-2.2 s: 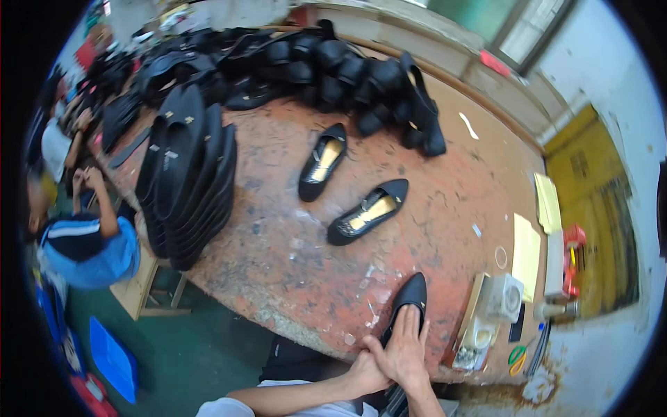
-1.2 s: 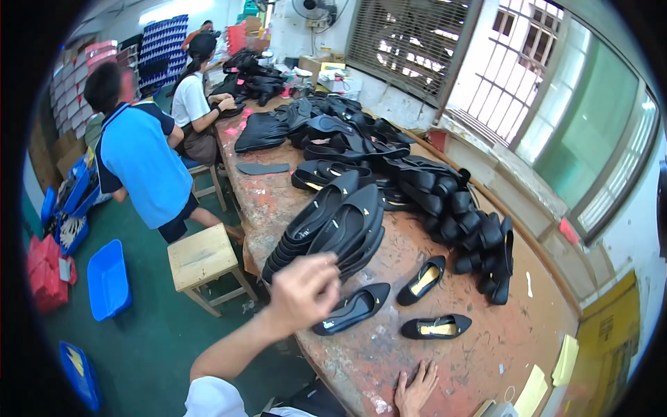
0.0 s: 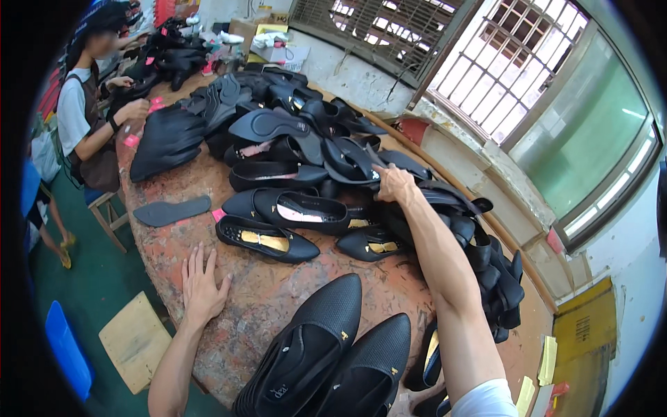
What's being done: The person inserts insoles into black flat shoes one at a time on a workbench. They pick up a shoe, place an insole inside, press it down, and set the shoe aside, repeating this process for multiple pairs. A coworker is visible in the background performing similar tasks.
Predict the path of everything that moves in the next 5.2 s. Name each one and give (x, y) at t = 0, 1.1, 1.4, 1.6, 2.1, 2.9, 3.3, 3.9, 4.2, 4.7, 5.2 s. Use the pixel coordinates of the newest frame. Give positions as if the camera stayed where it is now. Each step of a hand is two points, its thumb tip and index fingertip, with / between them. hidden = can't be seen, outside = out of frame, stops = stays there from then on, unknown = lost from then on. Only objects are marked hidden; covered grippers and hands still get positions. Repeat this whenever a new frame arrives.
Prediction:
black pointed flat shoe: (365, 406) (365, 406) (365, 406) (365, 406) (365, 406) outside outside stops
black pointed flat shoe: (432, 404) (432, 404) (432, 404) (432, 404) (432, 404) (432, 404) (432, 404) (423, 416) outside outside outside
bunch of dark gray insoles: (406, 175) (479, 376) (479, 376) (479, 376) (479, 376) (479, 376) (479, 376) (479, 376) hidden hidden hidden
bunch of dark gray insoles: (438, 194) (438, 194) (408, 179) (411, 184) (490, 204) (487, 373) stops
dark gray insole: hidden hidden hidden hidden hidden (442, 409) (443, 413) outside outside outside outside
left hand: (226, 278)/(209, 249) (215, 277)/(201, 248) (218, 283)/(204, 254) (214, 282)/(199, 252) (218, 275)/(205, 247) outside outside outside outside outside outside
right hand: (376, 199)/(375, 163) (484, 231)/(503, 186) (414, 211)/(406, 168) (409, 204)/(401, 175) (516, 209)/(504, 186) outside outside/(441, 413) outside outside outside outside

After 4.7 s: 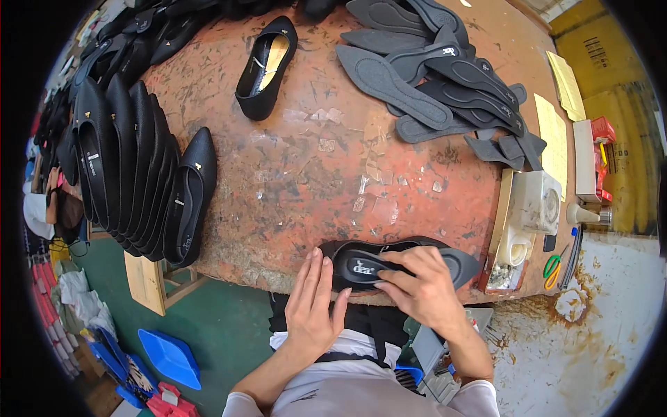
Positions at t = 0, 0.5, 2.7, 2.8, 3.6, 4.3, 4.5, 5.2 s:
black pointed flat shoe: (388, 263) (385, 264) (419, 217) (422, 219) (418, 228) (182, 182) stops
black pointed flat shoe: (267, 68) (267, 68) (267, 68) (267, 68) (267, 68) (267, 68) (256, 65) (372, 267)
dark gray insole: (406, 267) (396, 263) (417, 228) hidden hidden (178, 201) stops
dark gray insole: (394, 88) (394, 88) (394, 88) (394, 88) (394, 88) (434, 190) (460, 281) (405, 273)
left hand: (345, 291)/(326, 259) (348, 296)/(330, 265) (413, 294)/(411, 272) (415, 297)/(402, 270) (405, 296)/(397, 270) (241, 207)/(217, 171) (278, 114)/(249, 86) (331, 288)/(307, 248)
right hand: (383, 290)/(385, 275) (361, 285)/(359, 271) (370, 256)/(421, 214) (386, 229)/(425, 207) (387, 239)/(410, 211) (465, 183)/(468, 177) (494, 231)/(480, 231) (386, 293)/(389, 276)

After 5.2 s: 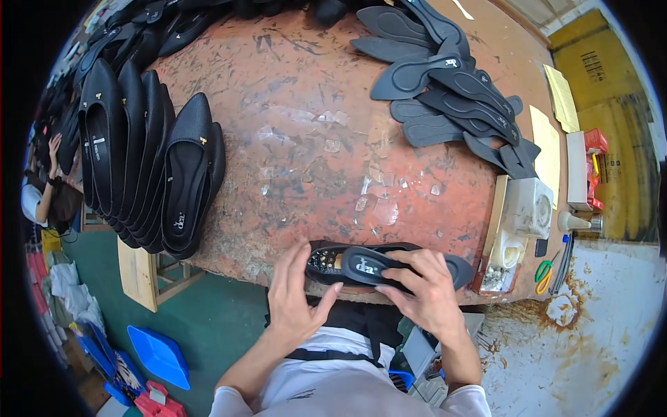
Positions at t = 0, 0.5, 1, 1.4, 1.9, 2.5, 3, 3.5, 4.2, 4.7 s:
black pointed flat shoe: (373, 265) (368, 266) (373, 267) (375, 267) (416, 232) (413, 223) (414, 221) (196, 139) (180, 158) (185, 159)
dark gray insole: (406, 269) (378, 265) (367, 267) (367, 265) (412, 263) (413, 237) (312, 203) (190, 161) (172, 176) hidden
dark gray insole: hidden hidden hidden hidden hidden hidden hidden hidden (424, 228) (416, 252)
left hand: (332, 285)/(310, 244) (336, 293)/(316, 256) (332, 290)/(319, 259) (334, 288)/(321, 259) (402, 305)/(401, 286) (411, 302)/(404, 275) (411, 300)/(397, 274) (228, 236)/(209, 242) (189, 227)/(170, 215) outside
right hand: (385, 292)/(389, 275) (345, 282)/(345, 269) (371, 280)/(401, 254) (376, 272)/(406, 254) (366, 313)/(401, 268) (366, 256)/(416, 217) (369, 231)/(411, 207) (441, 199)/(457, 168) (413, 231)/(433, 225) (401, 253)/(428, 238)

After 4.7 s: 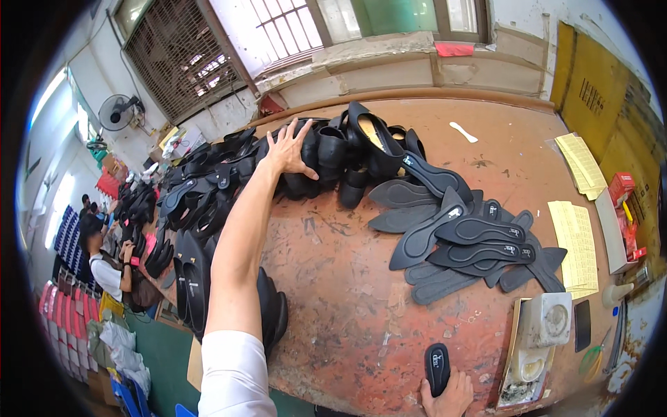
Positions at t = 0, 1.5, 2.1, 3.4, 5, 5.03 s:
black pointed flat shoe: hidden (398, 399) (397, 398) (442, 380) (381, 362) (355, 345)
dark gray insole: (440, 381) (437, 414) (403, 398) (430, 404) (376, 370) (350, 354)
left hand: (309, 179)/(308, 121) (362, 408)/(366, 390) (372, 416)/(353, 386) outside outside/(373, 410) (360, 408)/(340, 404)
right hand: (425, 382)/(452, 367) outside/(454, 414) (392, 412)/(391, 403) (420, 415)/(438, 396) (424, 380)/(433, 353) (447, 347)/(454, 321)

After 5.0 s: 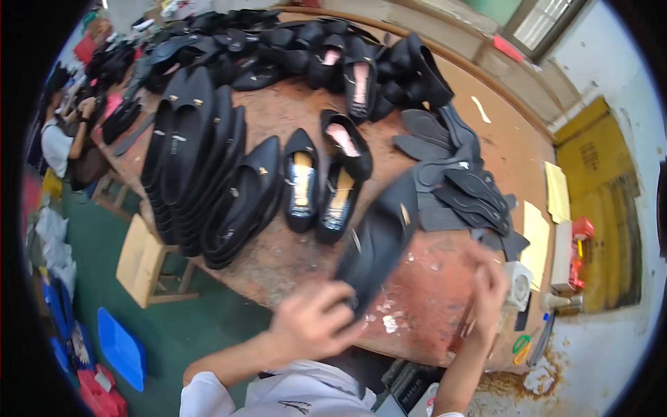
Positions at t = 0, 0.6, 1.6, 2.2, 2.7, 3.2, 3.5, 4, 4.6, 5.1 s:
black pointed flat shoe: (375, 250) (237, 165) (248, 173) stops
black flat shoe with pink lining: (346, 144) (346, 144) (386, 296) (387, 310) (386, 313) (389, 313) (388, 313) (418, 290) (419, 284) (421, 281)
dark gray insole: (371, 259) (233, 180) (235, 189) stops
dark gray insole: (471, 186) (479, 187) (471, 341) (415, 321) (398, 308) (389, 308) (387, 308) (415, 306) (416, 291) (311, 228)
left hand: (360, 326)/(342, 320) (224, 230)/(217, 228) (341, 320)/(335, 306) (346, 327)/(339, 298) (347, 334)/(339, 301) (357, 331)/(344, 309) (358, 332)/(345, 310) (391, 347)/(399, 324) (404, 348)/(403, 314) (405, 347)/(401, 321)
right hand: (458, 272)/(459, 252) (477, 206)/(488, 183) (474, 371)/(485, 343) (416, 345)/(427, 330) (375, 327)/(375, 317) (392, 325)/(414, 303) (395, 320)/(421, 303) (374, 347)/(406, 314) (380, 298)/(421, 280) (393, 274)/(422, 271)

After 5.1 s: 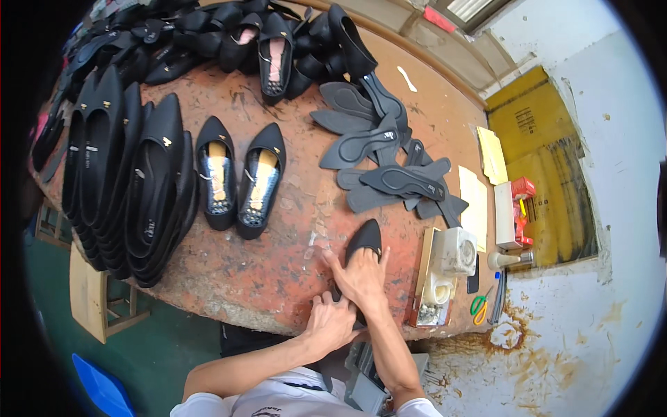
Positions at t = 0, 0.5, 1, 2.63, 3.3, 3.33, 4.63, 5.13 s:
black flat shoe with pink lining: (357, 263) (102, 130) (132, 160) (141, 164) stops
black flat shoe with yellow lining: (261, 180) (261, 180) (261, 180) (309, 246) (324, 301) (323, 301) (331, 303) (349, 272)
dark gray insole: (228, 226) (103, 153) (130, 176) (142, 181) stops
dark gray insole: (359, 147) (364, 145) (408, 163) (358, 299) (341, 310) (338, 310) (324, 308) (347, 283)
left hand: (356, 332)/(346, 306) (137, 208)/(123, 206) (149, 241)/(141, 230) (251, 298)/(257, 289) (286, 328)/(264, 292) (286, 328)/(263, 292) (298, 334)/(289, 313) (342, 341)/(342, 318)
right hand: (327, 260)/(357, 252) (324, 142)/(367, 137) (407, 187)/(406, 161) (343, 317)/(357, 305) (326, 328)/(326, 315) (321, 327)/(320, 314) (337, 311)/(357, 286) (300, 313)/(343, 275)

